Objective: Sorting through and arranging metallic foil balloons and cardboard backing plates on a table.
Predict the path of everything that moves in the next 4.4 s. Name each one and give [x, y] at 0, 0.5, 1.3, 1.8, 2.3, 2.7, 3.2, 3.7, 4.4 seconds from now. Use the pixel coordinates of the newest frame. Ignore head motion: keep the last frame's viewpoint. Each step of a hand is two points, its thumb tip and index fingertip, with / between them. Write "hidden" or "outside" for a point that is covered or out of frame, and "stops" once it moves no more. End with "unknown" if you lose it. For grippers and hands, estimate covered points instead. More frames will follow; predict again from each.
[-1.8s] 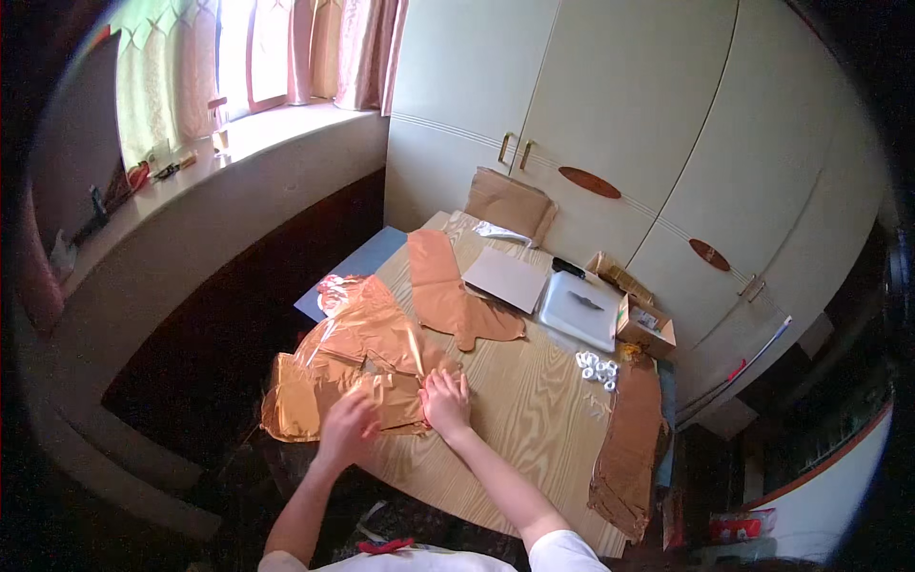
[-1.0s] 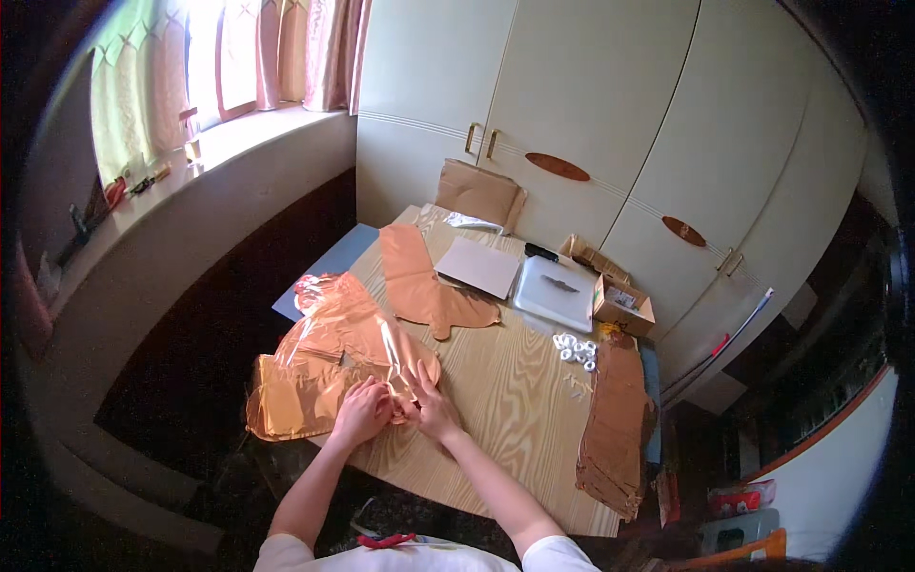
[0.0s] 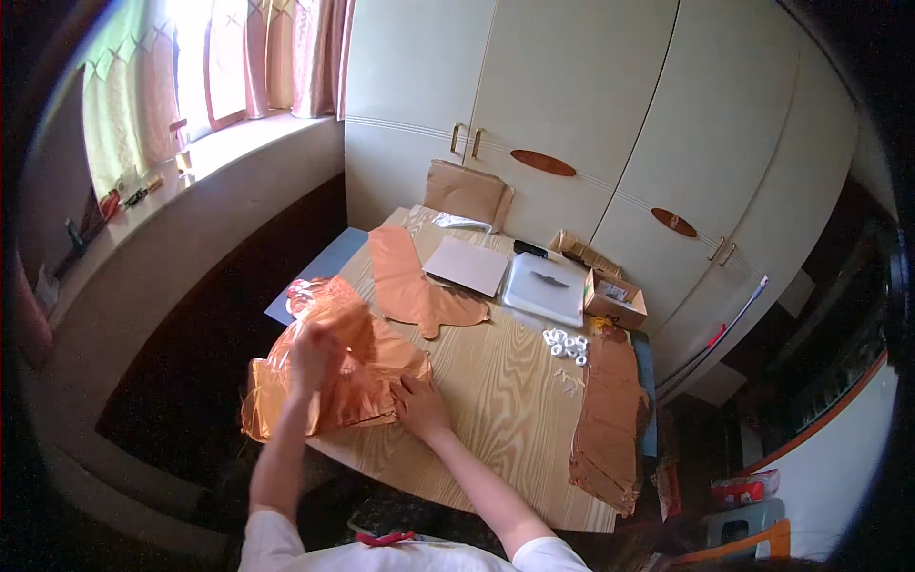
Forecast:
copper foil letter A balloon: [332, 350] [186, 280] [430, 435] [439, 421] [502, 416] [505, 419] stops
copper foil letter F balloon: [608, 416] [608, 416] [608, 416] [608, 416] [608, 416] [608, 416] [608, 416] [611, 409] [633, 412]
left hand: [329, 330]/[324, 332] [135, 222]/[132, 225] [385, 458]/[399, 449] [400, 298]/[402, 289] [484, 338]/[479, 335] [494, 367]/[489, 345] [482, 449]/[494, 411] [573, 449]/[581, 434] [591, 454]/[601, 440]
right hand: [401, 398]/[399, 379] [400, 397]/[399, 382] [447, 368]/[397, 363] [506, 433]/[503, 430] [566, 492]/[577, 472] [584, 483]/[599, 472] [595, 436]/[599, 419] [602, 435]/[600, 423] [663, 421]/[660, 428]

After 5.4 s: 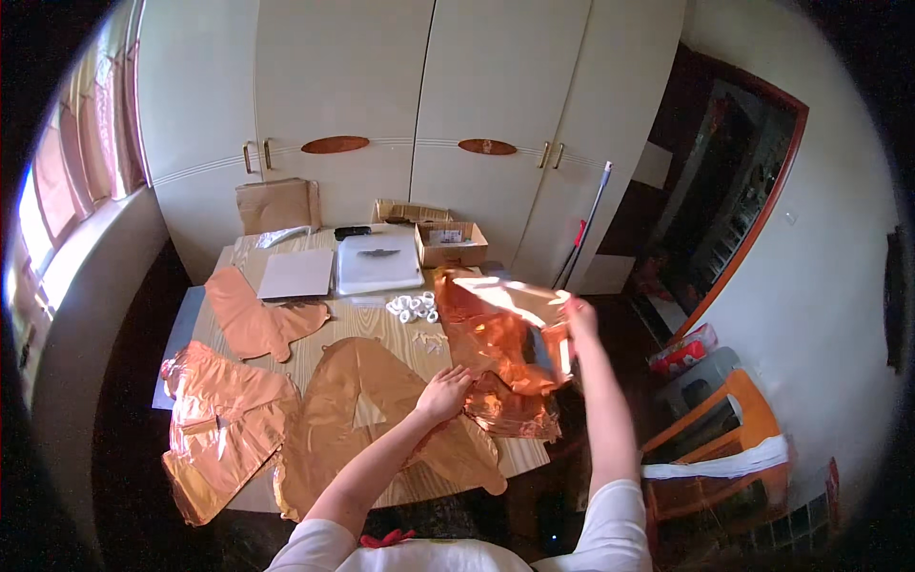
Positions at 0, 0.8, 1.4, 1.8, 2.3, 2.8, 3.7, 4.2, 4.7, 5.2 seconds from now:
copper foil letter F balloon: [508, 329] [685, 256] [622, 399] [620, 427] [614, 446] [517, 440] [394, 422] [379, 415] [376, 413] [377, 423]
copper foil letter F balloon: [512, 412] [512, 412] [487, 357] [484, 356] [494, 348] [489, 355] stops
left hand: [463, 392]/[468, 376] [461, 387]/[463, 378] [482, 373]/[478, 344] [472, 354]/[473, 351] [463, 298]/[454, 281] [438, 403]/[473, 428] [350, 402]/[319, 365] [360, 427]/[344, 393] [357, 432]/[343, 396] [327, 374]/[321, 345]
right hand: [567, 297]/[562, 306] [737, 243]/[729, 239] [657, 399]/[653, 395] [659, 437]/[652, 434] [638, 443]/[636, 440] [476, 497]/[468, 482] [384, 496]/[373, 482] [423, 431]/[420, 413] [421, 425]/[420, 405] [415, 422]/[410, 401]

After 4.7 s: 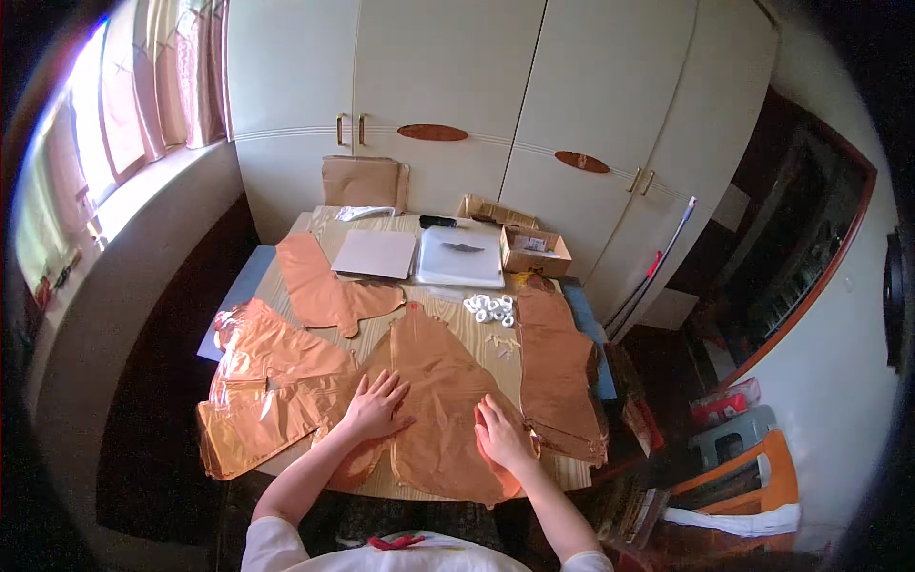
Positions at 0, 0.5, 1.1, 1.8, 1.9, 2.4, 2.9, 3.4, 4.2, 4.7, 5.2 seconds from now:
printed FALL backing card: [375, 253] [375, 253] [380, 253] [361, 359] [352, 404] [352, 436] [334, 445] [251, 513] [206, 528] [204, 453] [262, 387]
left hand: [411, 421]/[405, 382] [392, 357]/[393, 329] [390, 277]/[390, 270] [294, 341]/[304, 345] [287, 387]/[298, 382] [321, 442]/[320, 430] [312, 459]/[307, 444] [239, 531]/[234, 520] [196, 553]/[191, 539] [199, 485]/[187, 473] [252, 424]/[242, 411]
right hand: [478, 426]/[481, 407] [474, 422]/[474, 402] [490, 440]/[493, 422] [456, 385]/[452, 358] [422, 395]/[411, 375] [394, 425]/[386, 406] [366, 430]/[356, 412] [284, 489]/[277, 474] [232, 511]/[229, 505] [303, 473]/[293, 472] [420, 389]/[414, 377]

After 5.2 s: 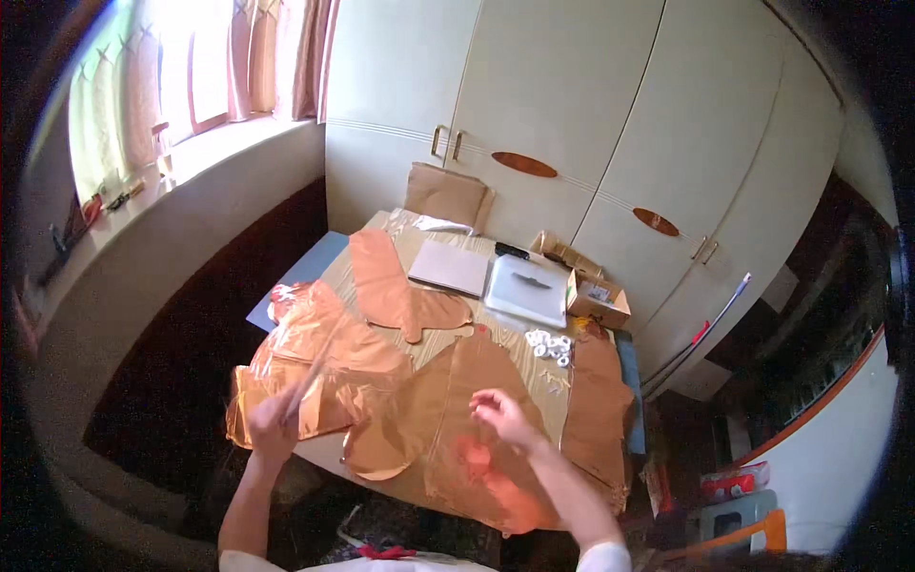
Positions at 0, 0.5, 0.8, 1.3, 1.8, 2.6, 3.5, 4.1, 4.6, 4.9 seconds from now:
printed FALL backing card: [315, 369] [339, 438] [347, 428] stops
stack of cardboard backing plates: [449, 269] [449, 269] [453, 271] [452, 264] [455, 249] [379, 407] [383, 452] [373, 482] [362, 478] [341, 466]
left hand: [300, 402]/[293, 387] [338, 480]/[338, 446] [384, 318]/[383, 305] [423, 263]/[417, 268] [429, 251]/[429, 251] [334, 422]/[327, 397] [354, 456]/[351, 444] [338, 526]/[346, 499] [330, 463]/[307, 438] [306, 411]/[298, 406]
right hand: [474, 407]/[470, 395] [458, 283]/[468, 270] [481, 277]/[485, 273] [472, 282]/[471, 277] [475, 275]/[475, 265] [421, 415]/[436, 380] [433, 457]/[446, 436] [473, 495]/[480, 487] [443, 471]/[457, 447] [397, 430]/[405, 411]

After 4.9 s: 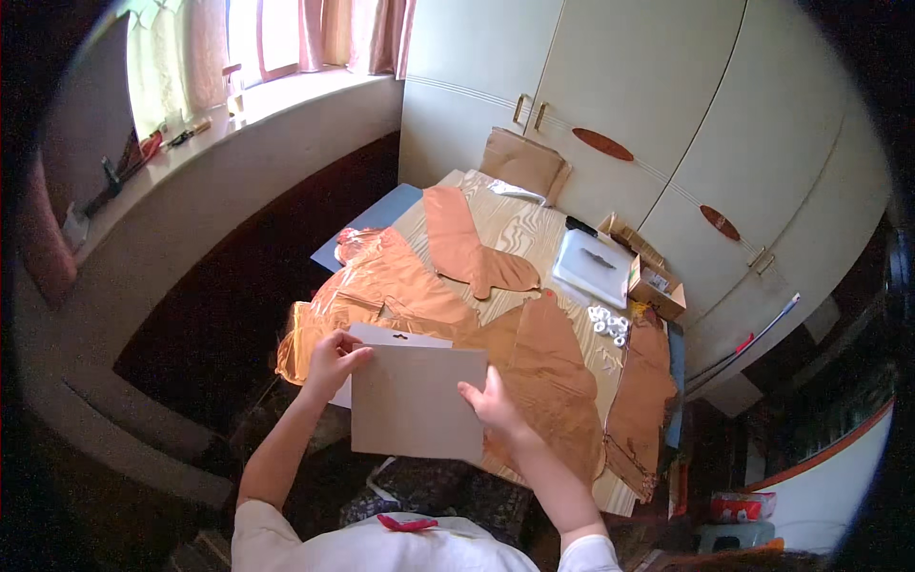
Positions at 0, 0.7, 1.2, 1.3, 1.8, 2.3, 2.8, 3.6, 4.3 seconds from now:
stack of cardboard backing plates: [419, 402] [417, 380] stops
grey backing card with hang slot: hidden hidden [425, 353] [422, 363] [394, 368] [341, 383] [243, 441] [272, 459] [281, 465]
left hand: [369, 350]/[361, 345] [375, 339]/[363, 338] [316, 366]/[316, 345] [354, 405]/[346, 371] [367, 394]/[364, 371] [327, 407]/[320, 386] [250, 467]/[240, 454] [264, 481]/[263, 462] [276, 486]/[268, 466]
right hand: [459, 381]/[468, 364] [459, 358]/[469, 337] [487, 365]/[512, 340] [484, 374]/[513, 350] [473, 382]/[476, 343] [411, 387]/[406, 376] [280, 415]/[274, 403] [307, 447]/[305, 449] [315, 445]/[315, 442]

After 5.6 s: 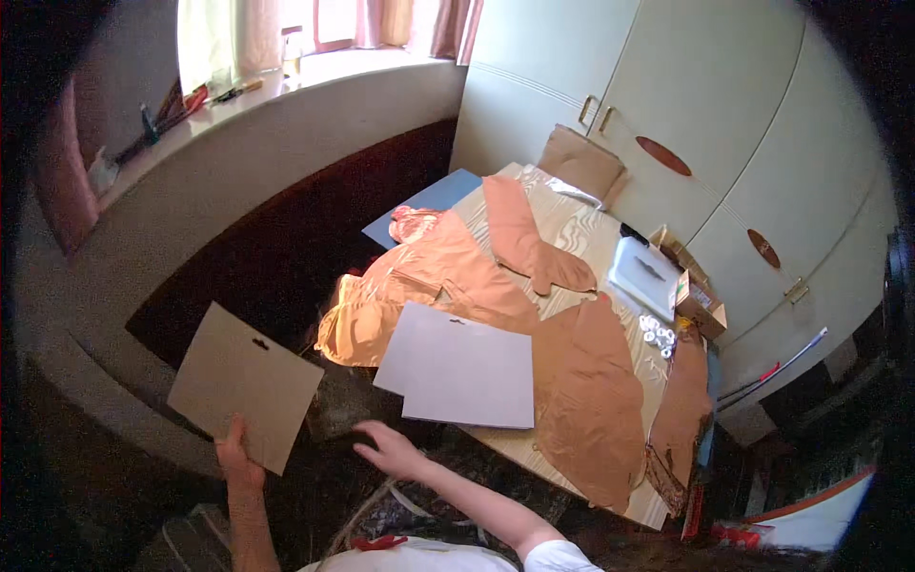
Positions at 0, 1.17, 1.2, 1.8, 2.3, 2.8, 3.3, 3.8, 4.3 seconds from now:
stack of cardboard backing plates: [469, 372] [518, 267] [517, 268] [475, 365] [456, 378] [462, 378] [440, 373] [454, 350] [445, 344]
grey backing card with hang slot: [246, 386] [435, 368] [436, 364] [403, 352] stops
left hand: [238, 421]/[238, 408] [425, 374]/[433, 363] [431, 372]/[438, 361] [423, 423]/[435, 414] [405, 423]/[418, 420] [419, 440]/[431, 437] [403, 399]/[409, 383] [421, 360]/[425, 343] [423, 375]/[421, 357]
right hand: [358, 444]/[358, 425] [538, 303]/[552, 280] [540, 305]/[553, 282] [461, 380]/[459, 358] [432, 423]/[434, 416] [435, 418]/[434, 406] [458, 427]/[460, 392] [506, 355]/[503, 331] [486, 361]/[495, 331]

